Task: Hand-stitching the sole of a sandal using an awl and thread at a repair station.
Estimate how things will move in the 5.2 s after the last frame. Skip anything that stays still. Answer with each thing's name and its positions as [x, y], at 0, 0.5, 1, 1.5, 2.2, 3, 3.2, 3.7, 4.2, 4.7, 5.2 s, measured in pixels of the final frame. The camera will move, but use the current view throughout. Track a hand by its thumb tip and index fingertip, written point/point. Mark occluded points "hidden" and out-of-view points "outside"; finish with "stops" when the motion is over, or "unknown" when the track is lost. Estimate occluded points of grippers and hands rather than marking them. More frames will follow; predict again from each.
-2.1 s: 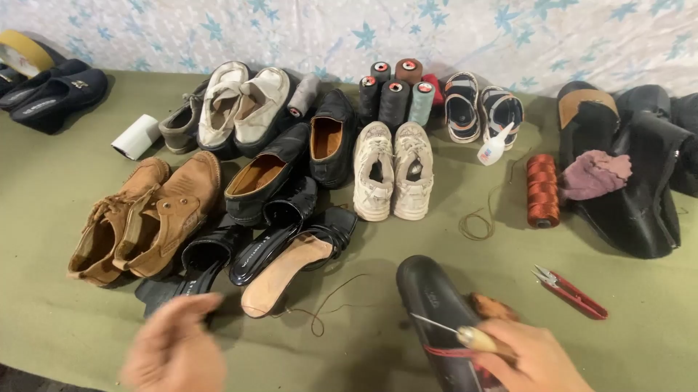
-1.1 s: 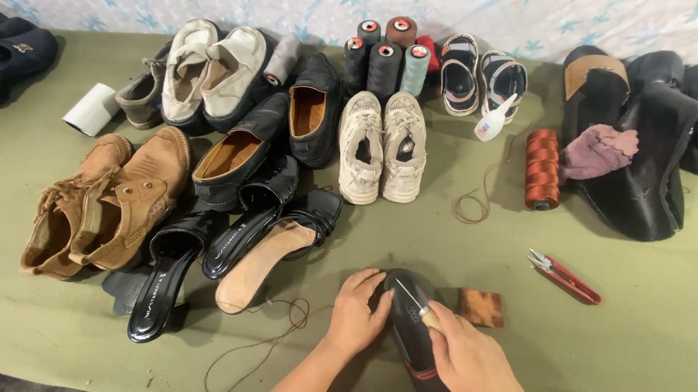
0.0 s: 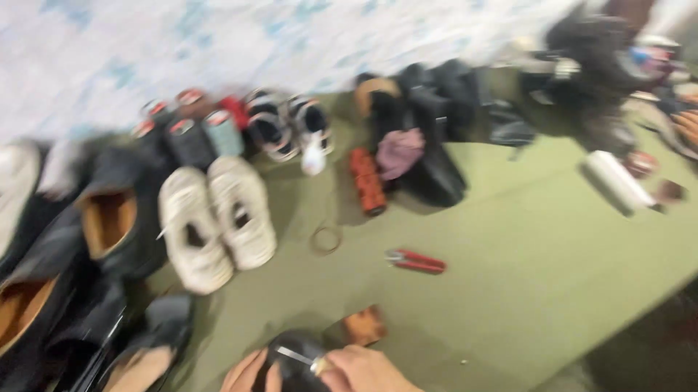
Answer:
black slide sandal with red-trimmed strap: [300, 368] [306, 377] [313, 388] outside outside outside outside outside outside outside outside
wooden-handled awl: [318, 367] [326, 354] [327, 356] [326, 365] [321, 371] [318, 373] [317, 373] [318, 373] [324, 375] [327, 360] [346, 334]
right hand: [325, 373]/[329, 364] [327, 373]/[334, 350] [329, 364]/[323, 339] [335, 377]/[318, 358] [331, 380]/[313, 361] [328, 381]/[311, 366] [328, 380]/[311, 366] [330, 382]/[311, 366] [335, 379]/[316, 367] [334, 369]/[318, 351] [353, 347]/[343, 322]

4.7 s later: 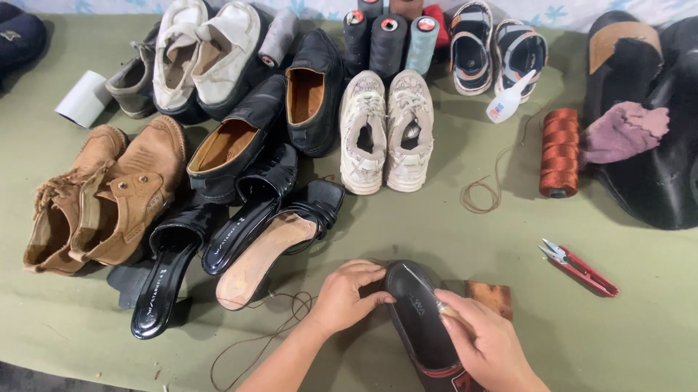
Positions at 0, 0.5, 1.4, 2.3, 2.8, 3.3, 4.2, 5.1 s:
black slide sandal with red-trimmed strap: [431, 340] [439, 344] [416, 322] [386, 332] [385, 327] [384, 326] [385, 324] [392, 310]
wooden-handled awl: [445, 308] [475, 297] [455, 300] [434, 306] [438, 300] [437, 300] [434, 294] [426, 282]
left hand: [392, 300]/[386, 272] [413, 331]/[385, 292] [421, 271]/[428, 241] [390, 280]/[399, 256] [401, 268]/[403, 251] stops
right hand: [448, 319]/[439, 296] [478, 312]/[475, 284] [453, 317]/[452, 287] [436, 318]/[429, 293] [441, 316]/[432, 290] [440, 314]/[430, 290] [439, 311]/[430, 284] [433, 305]/[425, 277]

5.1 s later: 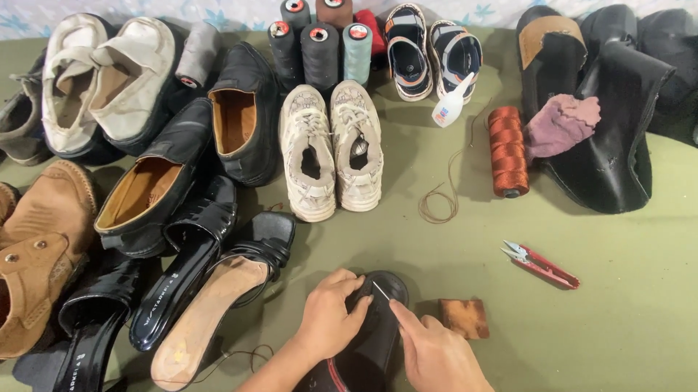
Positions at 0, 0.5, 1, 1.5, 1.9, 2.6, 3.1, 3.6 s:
black slide sandal with red-trimmed strap: [365, 348] [369, 351] [376, 290] [372, 300] [352, 351] [353, 362] outside outside
wooden-handled awl: [397, 309] [389, 296] [454, 341] [429, 351] [377, 310] [379, 321] [404, 370] outside
left hand: [368, 296]/[364, 282] [364, 294]/[366, 285] [350, 276]/[352, 263] [359, 282]/[357, 269] [356, 293]/[354, 279] [355, 290]/[355, 278] [386, 377]/[373, 338] outside/[272, 373]
right hand: [407, 332]/[395, 303] [398, 323]/[388, 292] [405, 327]/[395, 302] [390, 340]/[383, 319] [387, 331]/[379, 299] [386, 324]/[377, 295] [402, 332]/[389, 301] outside

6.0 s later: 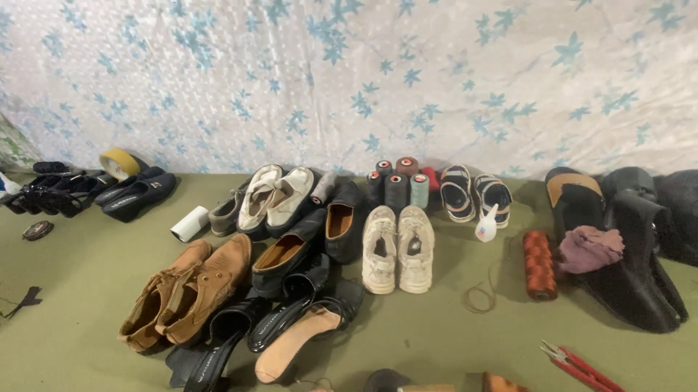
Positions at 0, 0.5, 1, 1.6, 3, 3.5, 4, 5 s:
black slide sandal with red-trimmed strap: [387, 382] [387, 382] [418, 389] [396, 372] outside stops
long loose brown thread: hidden hidden outside outside [563, 342] [478, 343] [480, 335] [421, 345]

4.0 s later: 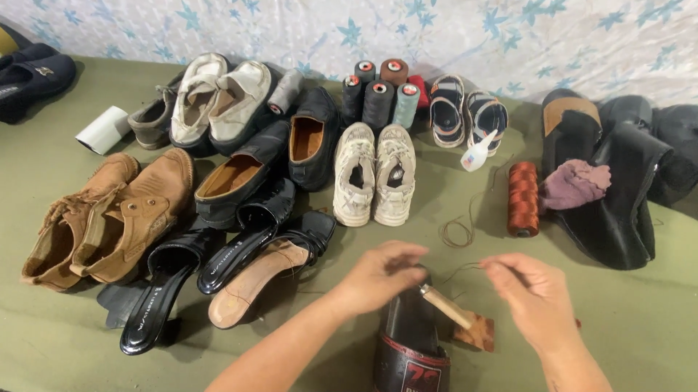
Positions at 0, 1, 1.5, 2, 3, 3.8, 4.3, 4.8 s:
wooden-handled awl: [443, 305] [443, 305] [443, 305] [436, 300] [415, 325] [413, 319] stops
long loose brown thread: [462, 268] [395, 266] [381, 264] [378, 268] [351, 295] [348, 300] [349, 284] [356, 279]
left hand: [421, 273]/[428, 253] [380, 271]/[378, 283] [372, 270]/[370, 272] [374, 269]/[376, 260] [372, 302]/[388, 285] [355, 271]/[366, 253] [368, 289]/[382, 268] [366, 286]/[377, 277]
right hand: [489, 268]/[481, 267] [425, 256]/[426, 259] [438, 260]/[445, 244] [429, 294]/[442, 316] [427, 342]/[437, 325] [424, 335]/[437, 317] [424, 336]/[435, 325] [424, 335]/[435, 324]

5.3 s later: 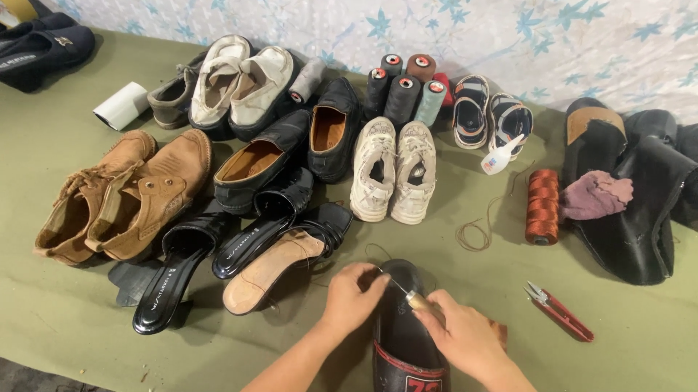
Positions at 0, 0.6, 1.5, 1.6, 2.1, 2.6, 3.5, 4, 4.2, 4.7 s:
wooden-handled awl: [419, 304] [415, 302] [435, 307] [436, 307] [438, 307] [434, 302] [423, 299] stops
long loose brown thread: [371, 253] [367, 249] [356, 267] [357, 266] [351, 269] [365, 260] [392, 255] [389, 263] stops
left hand: [386, 277]/[377, 271] [353, 261]/[355, 251] [313, 281]/[316, 286] [311, 280]/[315, 286] [309, 292]/[306, 291] [342, 293]/[343, 286] [365, 286]/[361, 278] [383, 274]/[381, 276] stops
right hand: [420, 309]/[430, 309] [415, 306]/[415, 295] [435, 313]/[436, 302] [435, 314]/[436, 302] [438, 318]/[436, 304] [433, 306]/[430, 304] [420, 303]/[422, 294] stops

